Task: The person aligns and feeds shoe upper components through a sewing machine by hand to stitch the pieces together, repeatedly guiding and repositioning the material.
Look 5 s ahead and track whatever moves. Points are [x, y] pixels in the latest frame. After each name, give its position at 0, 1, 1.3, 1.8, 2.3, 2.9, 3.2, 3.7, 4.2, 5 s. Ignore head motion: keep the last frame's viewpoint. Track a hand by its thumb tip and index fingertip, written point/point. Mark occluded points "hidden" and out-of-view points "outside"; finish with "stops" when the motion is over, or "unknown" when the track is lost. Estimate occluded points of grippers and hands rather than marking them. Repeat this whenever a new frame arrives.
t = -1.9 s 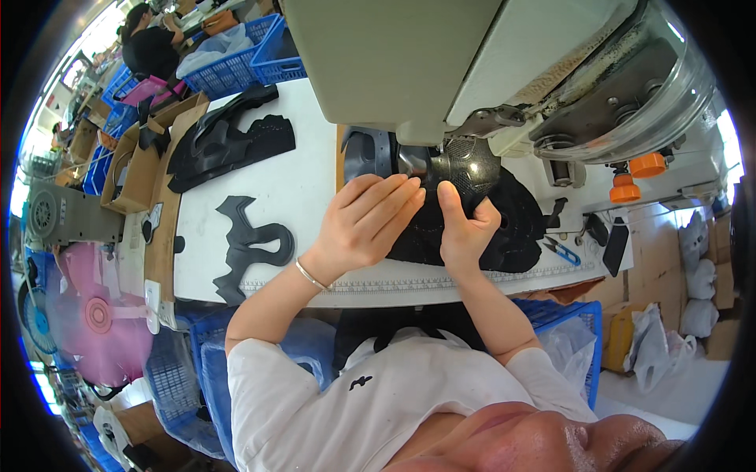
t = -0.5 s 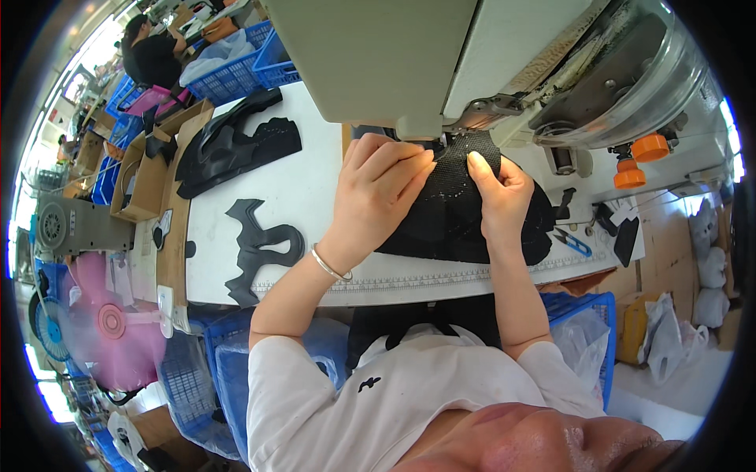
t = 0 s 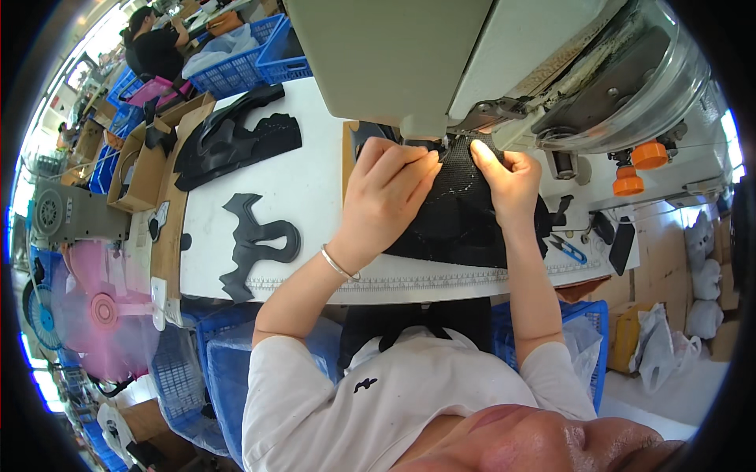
black mesh shoe upper: [443, 183] [439, 175] [443, 175] [442, 178] [431, 181] [436, 176] [440, 176] [430, 196] [434, 196] [446, 194]
left hand: [429, 171]/[430, 158] [417, 195]/[430, 169] [425, 192]/[433, 172] [430, 191]/[439, 163] [404, 186]/[420, 171] [414, 186]/[424, 170] [427, 179]/[434, 164] [429, 179]/[435, 157] [401, 188]/[430, 170] [418, 212]/[443, 183]
right hand: [475, 145]/[475, 159] [431, 195]/[420, 192] [436, 195]/[426, 190] [448, 183]/[443, 175] [416, 198]/[415, 191] [420, 198]/[417, 207] [426, 201]/[427, 216] [449, 187]/[445, 195] [470, 172]/[465, 177] [510, 200]/[516, 205]

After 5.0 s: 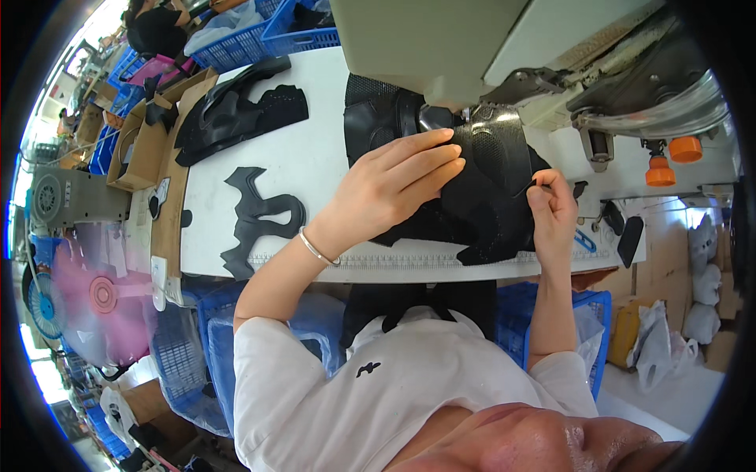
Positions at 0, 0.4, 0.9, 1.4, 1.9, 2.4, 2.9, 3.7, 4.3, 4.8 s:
black mesh shoe upper: [461, 171] [458, 175] [455, 175] [461, 174] [466, 179] [460, 177] [456, 162] [448, 150] [443, 133] [482, 133]
left hand: [431, 189]/[459, 159] [436, 201]/[453, 192] [453, 194]/[463, 196] [453, 181]/[466, 183] [446, 160]/[457, 158] [417, 163]/[447, 141] [467, 208]/[474, 193] [462, 165]/[478, 146] [464, 159]/[476, 142] [441, 149]/[450, 133]
right hand: [526, 182]/[532, 187] [516, 187]/[528, 195] [513, 172]/[516, 182] [520, 166]/[519, 179] [517, 154]/[519, 168] [497, 166]/[501, 186] [484, 160]/[493, 190] [506, 129]/[515, 117] [509, 146]/[512, 125] [506, 169]/[490, 134]

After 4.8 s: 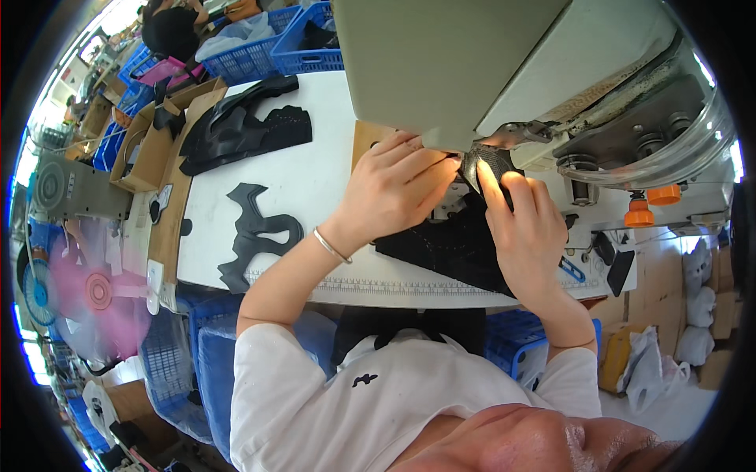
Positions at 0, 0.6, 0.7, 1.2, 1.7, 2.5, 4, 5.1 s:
black mesh shoe upper: [478, 165] [484, 162] [483, 159] [397, 202] [292, 157] [244, 126] stops
black mesh shoe upper: [472, 245] [472, 245] [472, 245] [472, 245] [472, 245] [492, 227] [462, 213] [482, 217]
left hand: [438, 181]/[448, 167] [423, 136]/[427, 126] [418, 123]/[424, 115] [373, 323]/[384, 277] [229, 164]/[232, 187] [237, 213]/[250, 195] [432, 215]/[452, 196] [463, 204]/[463, 178]
right hand: [499, 202]/[485, 168] [503, 176]/[498, 146] [504, 175]/[501, 148] [428, 232]/[418, 220] [486, 244]/[487, 211] [555, 210]/[560, 184] [506, 181]/[515, 163] [538, 145]/[543, 137]

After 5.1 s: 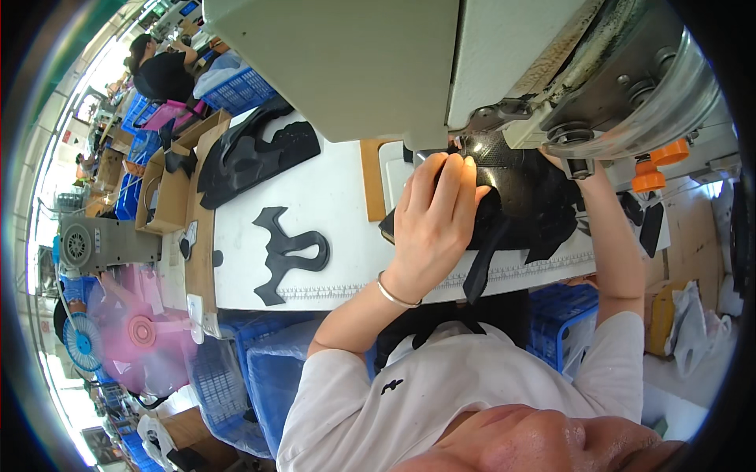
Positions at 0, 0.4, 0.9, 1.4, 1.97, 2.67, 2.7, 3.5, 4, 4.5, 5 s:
black mesh shoe upper: [496, 201] [511, 198] [496, 200] [488, 196] [490, 196] [476, 179] [474, 177] [488, 215] [492, 217] [490, 211] [488, 209]
left hand: [473, 192]/[466, 167] [453, 186]/[449, 163] [452, 183]/[431, 161] [451, 182]/[433, 163] [472, 200]/[484, 173] [464, 196]/[477, 175] [458, 193]/[471, 174] [463, 215]/[476, 201] [468, 228]/[486, 214] [459, 217]/[473, 208] [460, 212]/[474, 205]
right hand: [540, 114]/[545, 104] [574, 170]/[568, 151] [519, 188]/[519, 171] [514, 194]/[529, 181] [518, 181]/[523, 159] [518, 147]/[526, 131] [516, 148]/[522, 133] [516, 219]/[514, 222] [515, 225]/[518, 222] [515, 226]/[521, 224] [518, 218]/[525, 218]

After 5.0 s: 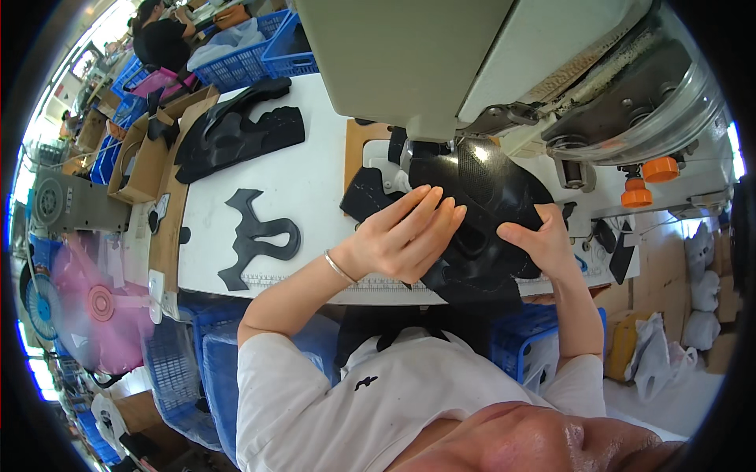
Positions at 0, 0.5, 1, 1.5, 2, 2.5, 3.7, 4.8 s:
black mesh shoe upper: [475, 212] [474, 210] [467, 208] [461, 189] [446, 177] [440, 173] [446, 189] [445, 181]
left hand: [442, 215]/[457, 210] [442, 197]/[455, 191] [433, 191]/[454, 176] [456, 232]/[444, 177] [414, 219]/[427, 199] [411, 197]/[423, 179] [428, 176]/[433, 161] [425, 186]/[437, 168]
right hand: [497, 228]/[503, 230] [501, 215]/[501, 207] [490, 206]/[492, 205] [472, 199]/[479, 209] [450, 191]/[462, 218] [449, 173]/[458, 204] [474, 160]/[472, 165] [428, 204]/[422, 192]

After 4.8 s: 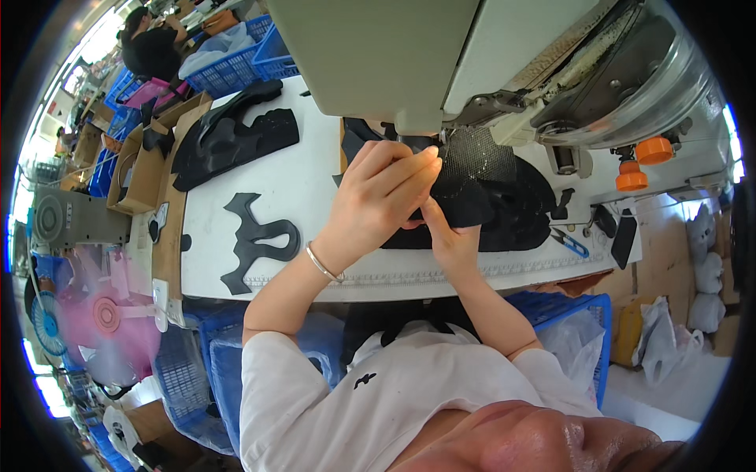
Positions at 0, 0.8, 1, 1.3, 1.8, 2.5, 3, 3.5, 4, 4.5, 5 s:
black mesh shoe upper: [439, 175] [440, 174] [439, 173] [437, 174] [435, 176] [434, 175] [433, 174] [433, 177] [428, 198] [434, 195] [439, 191]
left hand: [419, 181]/[430, 162] [428, 198]/[441, 167] [429, 194]/[444, 165] [429, 202]/[443, 166] [412, 177]/[420, 159] [398, 186]/[416, 167] [407, 180]/[425, 163] [425, 172]/[434, 156] [426, 167]/[430, 153] [401, 174]/[430, 159] [412, 204]/[434, 175]
right hand: [423, 198]/[417, 186] [437, 194]/[433, 183] [436, 193]/[430, 184] [439, 190]/[433, 186] [428, 194]/[423, 188] [412, 192]/[408, 186] [421, 183]/[417, 178] [417, 197]/[414, 210] [451, 184]/[443, 188] [469, 167]/[462, 172] [508, 195]/[514, 197]

